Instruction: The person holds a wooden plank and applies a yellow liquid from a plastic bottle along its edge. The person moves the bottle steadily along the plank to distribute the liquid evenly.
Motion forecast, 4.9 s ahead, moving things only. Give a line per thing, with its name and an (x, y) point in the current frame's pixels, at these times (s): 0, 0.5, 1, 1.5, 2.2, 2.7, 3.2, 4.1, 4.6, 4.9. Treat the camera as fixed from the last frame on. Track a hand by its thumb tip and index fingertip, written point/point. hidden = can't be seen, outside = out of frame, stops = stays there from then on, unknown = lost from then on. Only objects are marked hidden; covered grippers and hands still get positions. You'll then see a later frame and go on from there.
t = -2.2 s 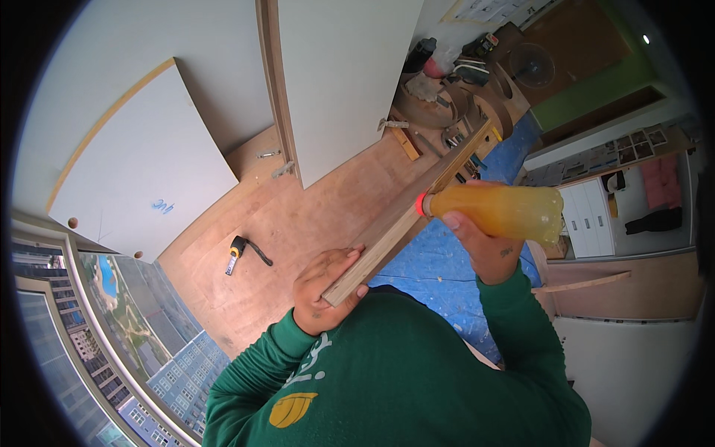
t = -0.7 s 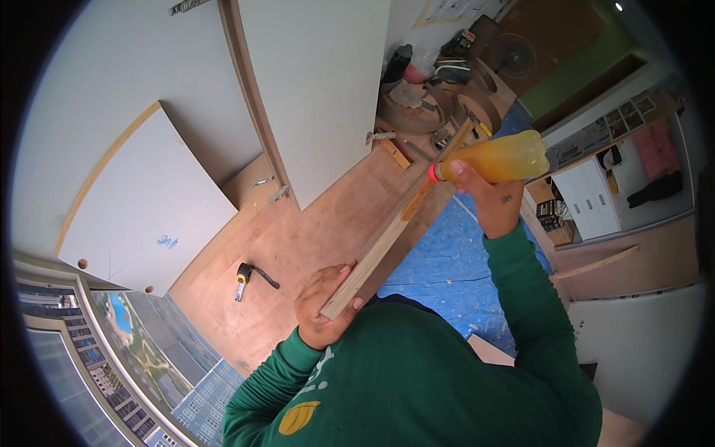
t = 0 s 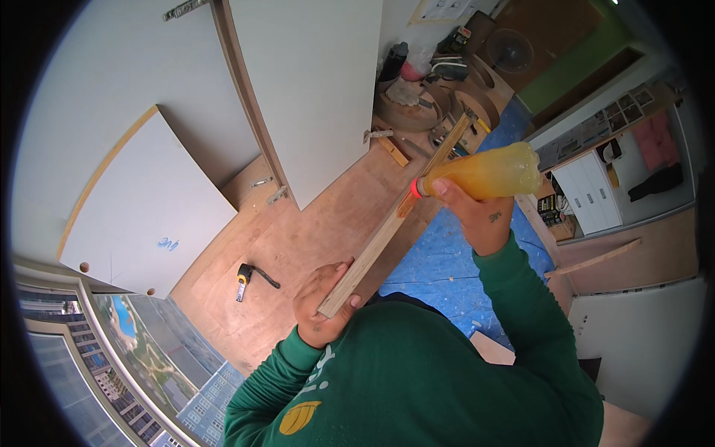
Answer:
plastic bottle of yellow glue with red cap: (480, 175) (491, 160) (493, 150) (483, 172) (486, 196) (486, 192) (470, 195) (464, 219) (463, 212) (463, 204)
white-faced wooden plank: (400, 220) (399, 219) (399, 217) (398, 217) (396, 218) (393, 220) (388, 221) (384, 223) stops
right hand: (431, 192)/(441, 174) (449, 166)/(453, 159) (455, 152)/(458, 149) (449, 169)/(454, 162) (471, 211)/(463, 173) (488, 200)/(468, 180) (475, 191)/(453, 188) (421, 243)/(436, 192) (419, 231)/(429, 199) (416, 226)/(424, 201)

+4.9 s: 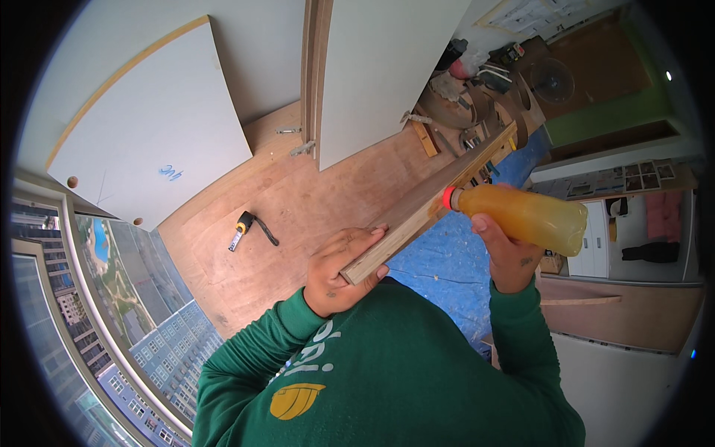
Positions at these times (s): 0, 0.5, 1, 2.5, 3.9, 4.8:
plastic bottle of yellow glue with red cap: (518, 215) (506, 229) (518, 202) (501, 233) (506, 224) (524, 195)
right hand: (469, 222)/(481, 199) (461, 224)/(473, 203) (464, 218)/(477, 189) (456, 223)/(462, 210) (463, 223)/(472, 204) (482, 191)/(484, 182)

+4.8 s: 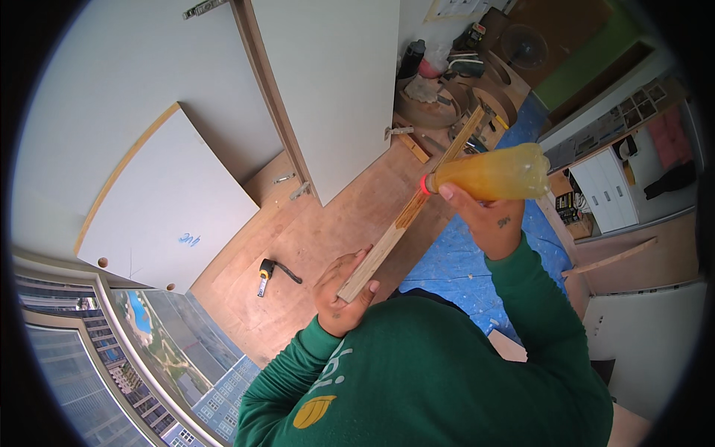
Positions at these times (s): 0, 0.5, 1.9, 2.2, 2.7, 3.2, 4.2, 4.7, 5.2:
plastic bottle of yellow glue with red cap: (488, 175) (485, 179) (478, 225) (490, 199) (497, 205) (459, 237) (515, 222) (528, 212) (533, 225)
white-faced wooden plank: (412, 207) (412, 207) (414, 204) (412, 209) (416, 207) (415, 206) (420, 213) (419, 220) (425, 223)
left hand: (377, 283)/(362, 252) (376, 284)/(363, 254) (376, 285)/(361, 254) (377, 285)/(363, 255) (378, 285)/(363, 254) (375, 284)/(360, 255) (370, 278)/(332, 258) (363, 280)/(346, 275) (367, 281)/(348, 270)
right hand: (444, 186)/(444, 177) (438, 198)/(441, 180) (438, 229)/(440, 211) (442, 217)/(448, 193) (492, 206)/(476, 193) (458, 245)/(433, 234) (528, 234)/(492, 209) (540, 217)/(509, 198) (545, 229)/(512, 212)

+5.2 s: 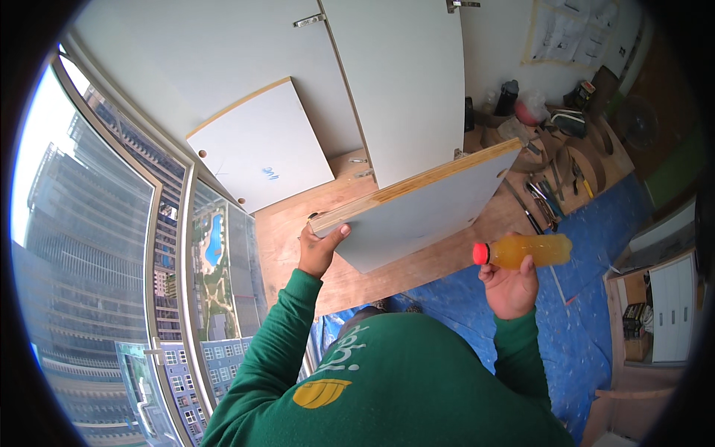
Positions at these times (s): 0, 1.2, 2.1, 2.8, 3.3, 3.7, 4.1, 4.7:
plastic bottle of yellow glue with red cap: (524, 250) (481, 212) (439, 196) (418, 200) (407, 206) (413, 203) (412, 209) (445, 192)
white-faced wooden plank: (420, 210) (412, 206) (402, 193) (400, 190) (401, 189) (403, 188) (401, 191) (394, 199)
left hand: (347, 227)/(343, 216) (361, 240)/(362, 217) (365, 241)/(369, 213) stops
right hand: (534, 258)/(508, 231) (484, 212)/(463, 195) (435, 186)/(434, 187) (391, 204)/(407, 191) (377, 211)/(388, 193) (376, 212)/(388, 193) (380, 209)/(392, 193) (438, 178)/(441, 182)

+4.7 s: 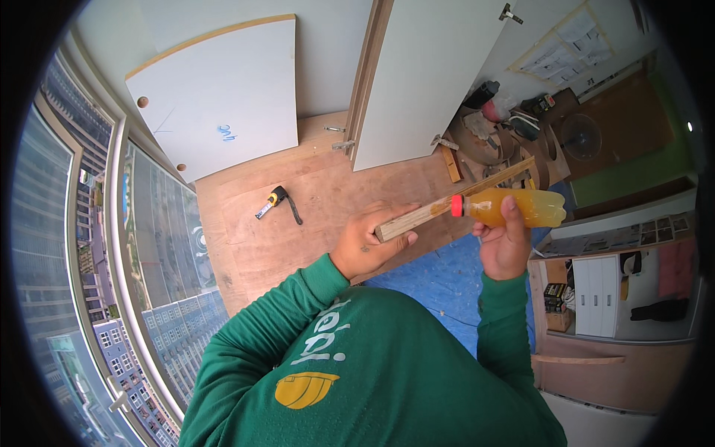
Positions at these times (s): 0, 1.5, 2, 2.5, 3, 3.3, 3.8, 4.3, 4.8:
plastic bottle of yellow glue with red cap: (509, 208) (508, 212) (493, 221) (509, 207) (510, 215) (515, 205) (496, 222) (506, 213) (496, 221)
white-faced wooden plank: (450, 202) (455, 190) (460, 189) (454, 189) (458, 188) (452, 196) (457, 191) stops
right hand: (512, 196)/(498, 195) (461, 207)/(475, 196) (453, 208)/(464, 195) (469, 196)/(481, 188) (472, 209)/(484, 198) (481, 199)/(490, 190) (457, 209)/(465, 199) stops

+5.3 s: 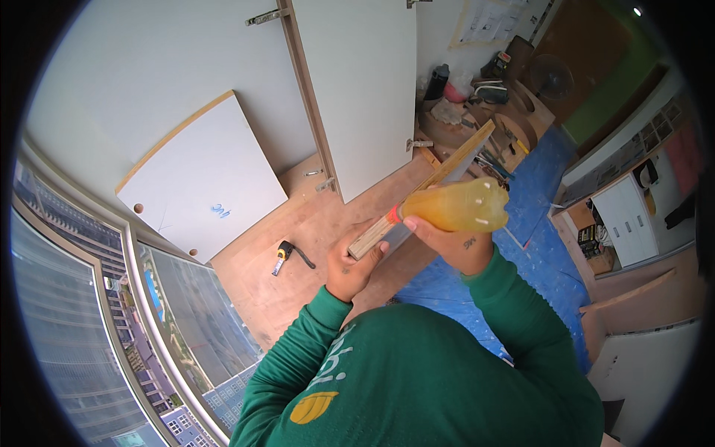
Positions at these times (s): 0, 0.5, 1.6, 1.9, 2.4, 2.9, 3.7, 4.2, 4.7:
plastic bottle of yellow glue with red cap: (452, 207) (473, 186) (484, 172) (495, 161) (479, 182) (467, 193) (454, 198) (451, 213) (441, 217)
white-faced wooden plank: (428, 188) (415, 200) (419, 200) (422, 198) (419, 200) (416, 202) (414, 194) stops
right hand: (415, 209)/(420, 199) (434, 189)/(443, 185) (441, 182)/(450, 176) (456, 166)/(463, 162) (434, 193)/(440, 186) (470, 200)/(448, 187) (454, 192)/(441, 192) (421, 226)/(432, 199) (404, 235)/(414, 204)

